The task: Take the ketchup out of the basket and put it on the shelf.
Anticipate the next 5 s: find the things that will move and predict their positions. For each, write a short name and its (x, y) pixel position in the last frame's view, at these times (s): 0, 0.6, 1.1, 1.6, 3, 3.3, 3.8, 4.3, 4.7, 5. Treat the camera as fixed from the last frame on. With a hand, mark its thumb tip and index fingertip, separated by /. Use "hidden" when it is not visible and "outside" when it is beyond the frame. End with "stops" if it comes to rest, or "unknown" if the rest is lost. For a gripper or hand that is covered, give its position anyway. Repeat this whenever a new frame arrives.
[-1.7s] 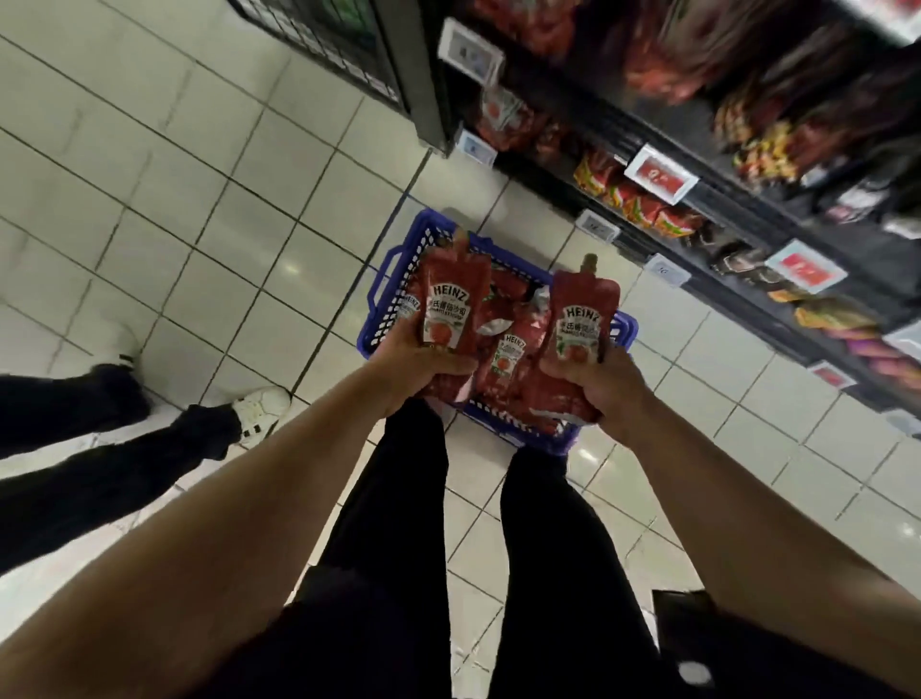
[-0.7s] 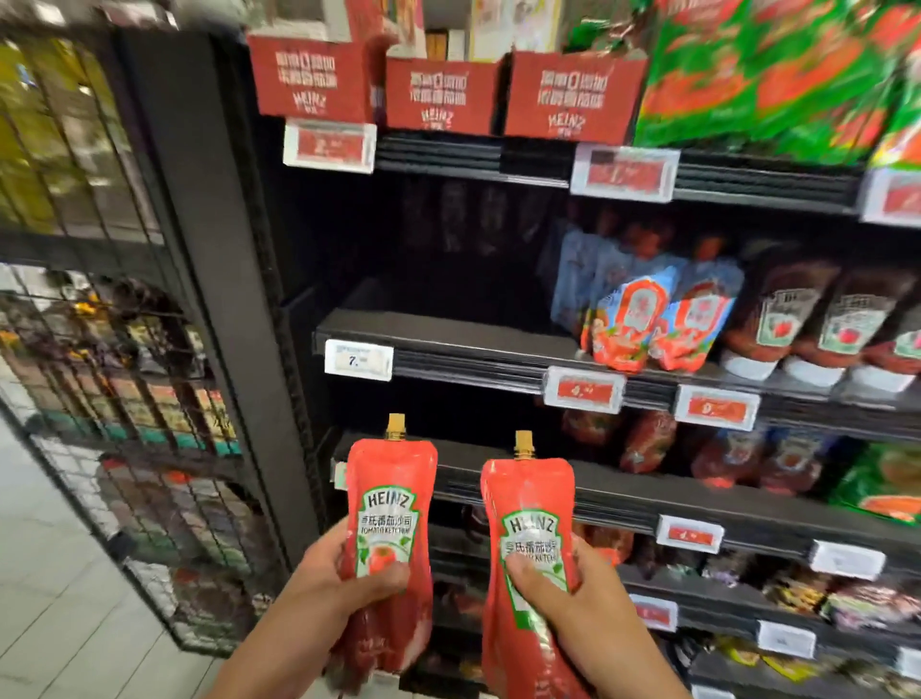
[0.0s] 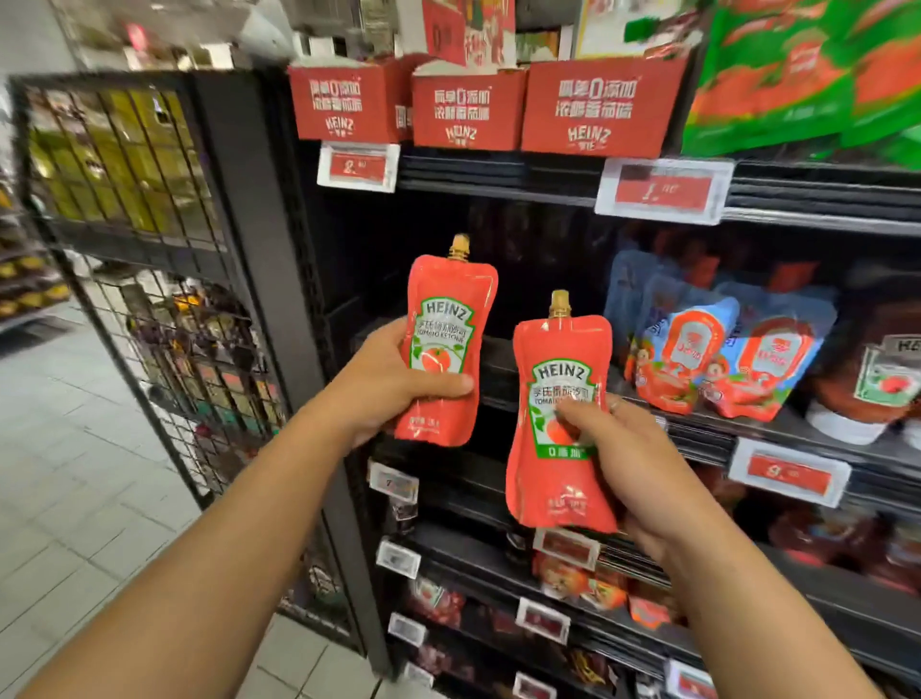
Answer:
red Heinz ketchup pouch: (443, 349) (424, 269) (432, 260) (434, 254) (449, 236) (454, 228) (450, 223) (456, 221) stops
red Heinz ketchup pouch: (563, 422) (506, 353) (516, 276) (507, 261) (512, 242) (525, 238) (516, 226) (509, 225) stops
left hand: (472, 388)/(459, 339) (466, 320)/(440, 268) (456, 310)/(415, 256) (451, 303)/(415, 239) (456, 284)/(437, 223) (467, 271)/(442, 215) (465, 264)/(449, 220) (473, 282)/(474, 239) (474, 280)/(474, 235) (476, 280)/(479, 242)
right hand: (555, 401)/(541, 405) (536, 344)/(527, 346) (522, 279)/(535, 271) (509, 284)/(547, 259) (511, 280)/(550, 240) (524, 276)/(566, 241) (517, 258)/(558, 230) (507, 269)/(521, 243) (505, 265)/(512, 254) (502, 261)/(525, 243)

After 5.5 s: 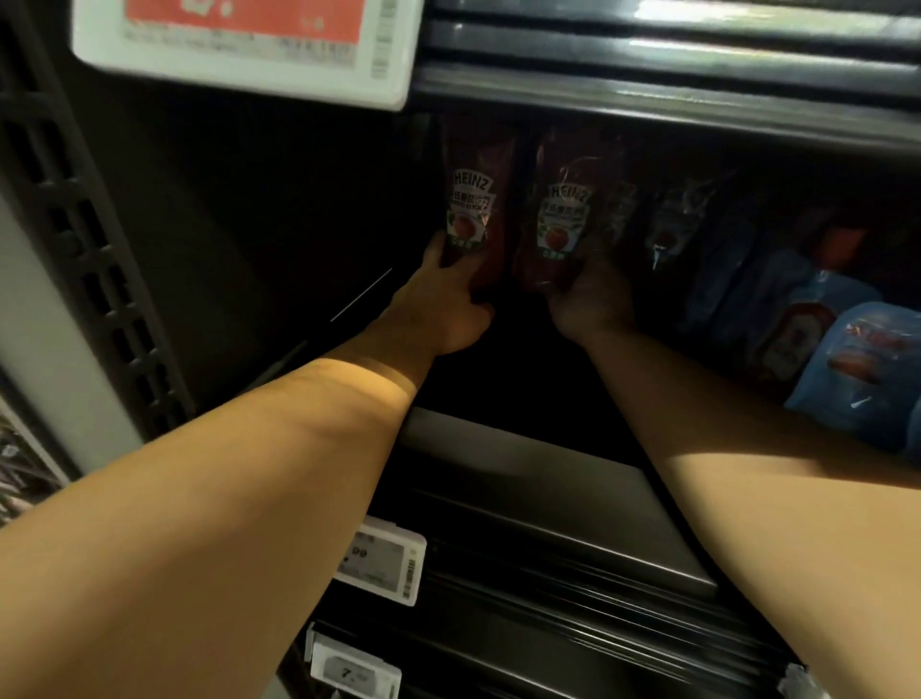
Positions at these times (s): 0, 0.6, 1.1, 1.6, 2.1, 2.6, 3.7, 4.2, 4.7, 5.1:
left hand: (489, 309)/(491, 241) (465, 269)/(445, 251) (444, 298)/(445, 284) (420, 399)/(424, 386) outside outside outside outside outside outside
right hand: (546, 284)/(573, 247) (579, 271)/(596, 265) (647, 337)/(662, 333) (665, 431)/(679, 416) outside outside outside outside outside outside

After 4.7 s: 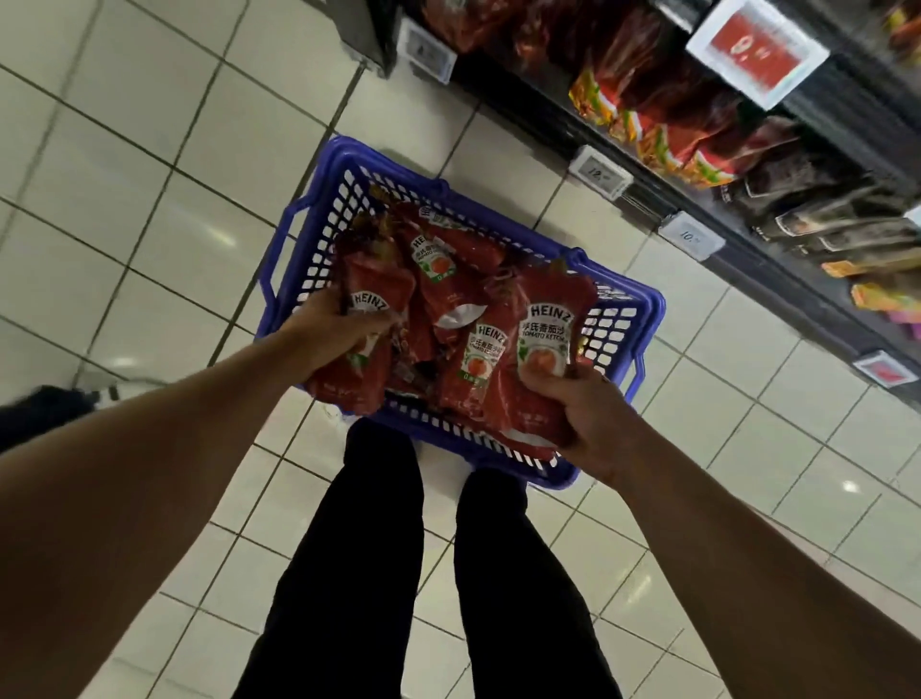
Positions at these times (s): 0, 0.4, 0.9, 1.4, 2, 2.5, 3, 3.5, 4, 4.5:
red Heinz ketchup pouch: (364, 329) (378, 435) hidden hidden hidden hidden hidden hidden hidden hidden
red Heinz ketchup pouch: (538, 353) (842, 381) hidden hidden hidden hidden hidden hidden hidden hidden
left hand: (402, 318)/(377, 304) (473, 435)/(458, 306) unknown
right hand: (515, 378)/(510, 360) (829, 341)/(748, 352) unknown

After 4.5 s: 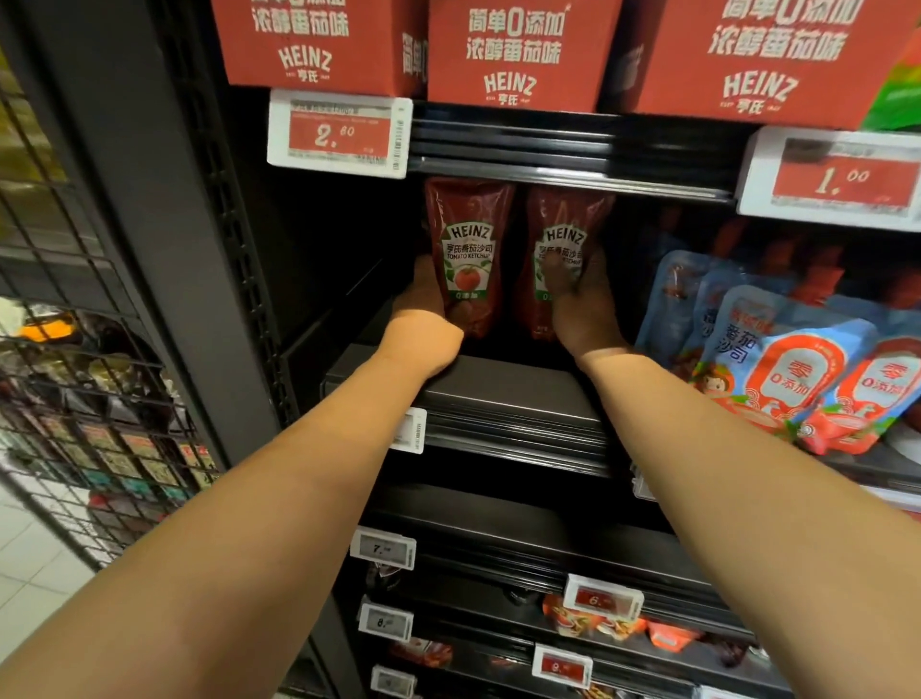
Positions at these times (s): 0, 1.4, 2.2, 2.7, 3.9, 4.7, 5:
red Heinz ketchup pouch: (468, 257) (491, 227) (493, 223) (496, 221) (546, 220) stops
red Heinz ketchup pouch: (558, 259) (590, 218) (595, 216) (595, 202) (602, 216) (599, 217) (598, 228)
left hand: (463, 308)/(438, 263) (496, 274)/(457, 191) (495, 269)/(469, 210) (498, 256)/(475, 216) (461, 240)/(447, 224) (456, 240)/(445, 236) (423, 268)/(415, 261)
right hand: (550, 253)/(578, 239) (550, 250)/(620, 207) (563, 252)/(608, 222) (536, 209)/(590, 175) (539, 236)/(612, 213) (537, 243)/(601, 223) (550, 277)/(560, 283)

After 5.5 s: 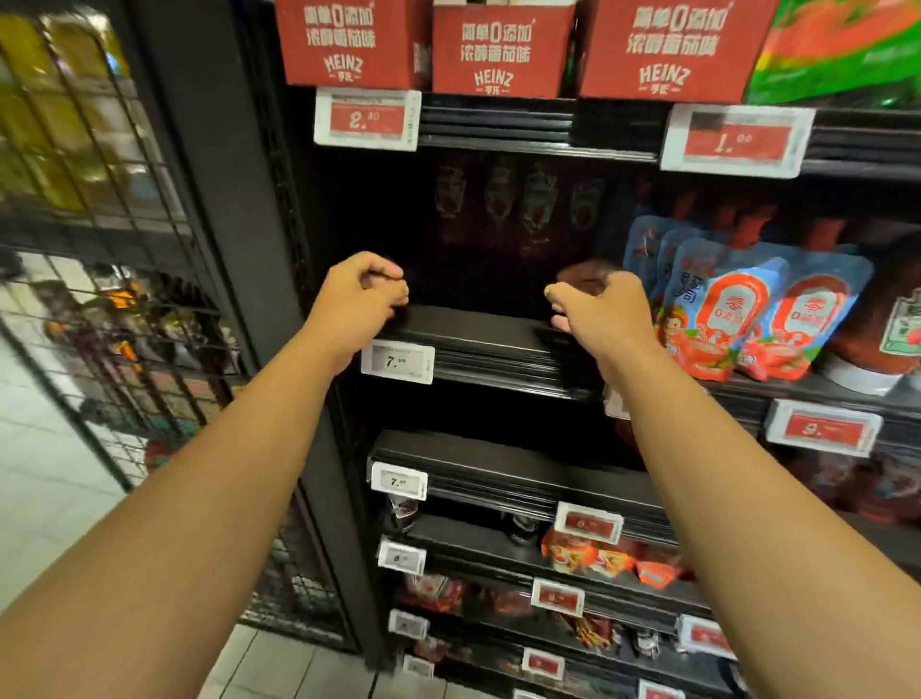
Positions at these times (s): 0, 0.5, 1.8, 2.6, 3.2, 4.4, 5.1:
red Heinz ketchup pouch: hidden hidden outside outside outside (427, 326) (444, 249)
red Heinz ketchup pouch: hidden hidden outside outside (479, 672) (559, 413) (576, 373)
left hand: (402, 288)/(401, 277) (322, 536)/(321, 529) outside outside outside/(384, 690) (473, 336)/(447, 309) (485, 271)/(435, 224)
right hand: (547, 288)/(553, 287) (573, 494)/(575, 480) outside outside outside/(458, 669) (551, 368)/(525, 391) (571, 325)/(548, 348)

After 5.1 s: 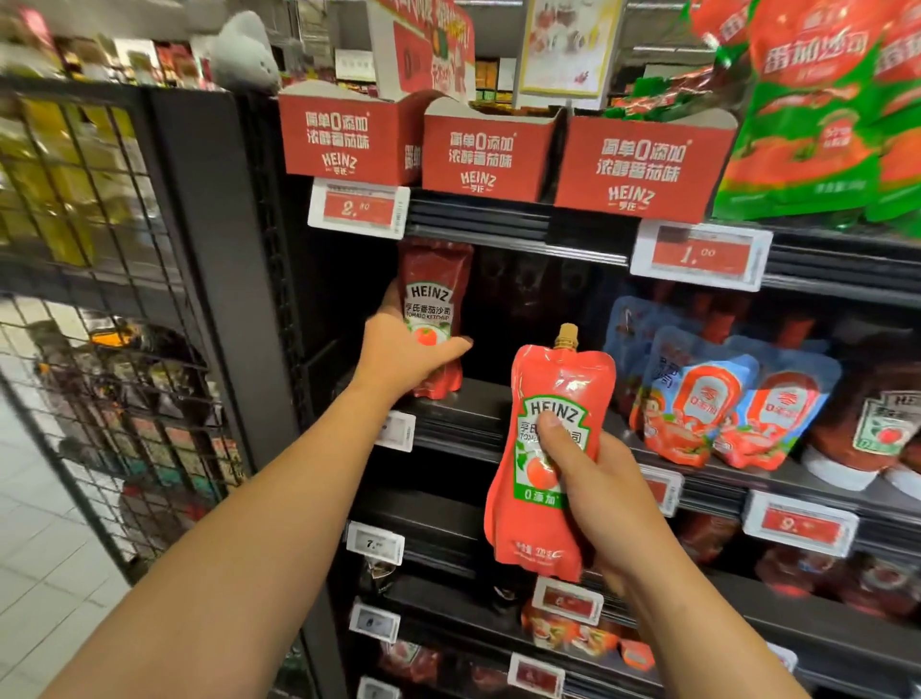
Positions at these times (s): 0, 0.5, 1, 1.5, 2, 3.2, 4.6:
red Heinz ketchup pouch: (432, 317) (436, 316) (438, 308) (428, 295) (424, 277) (430, 261) (430, 276)
red Heinz ketchup pouch: (548, 458) (538, 355) (508, 319) (512, 312) (528, 307) (488, 269) (471, 278)
left hand: (469, 342)/(424, 292) (465, 337)/(419, 296) (464, 335)/(416, 293) (442, 321)/(398, 309) (433, 300)/(402, 249) (441, 301)/(416, 282) (414, 326)/(412, 314)
right hand: (544, 412)/(523, 430) (526, 358)/(526, 357) (493, 332)/(508, 310) (497, 322)/(529, 301) (524, 316)/(551, 300) (479, 310)/(505, 300) (528, 363)/(532, 352)

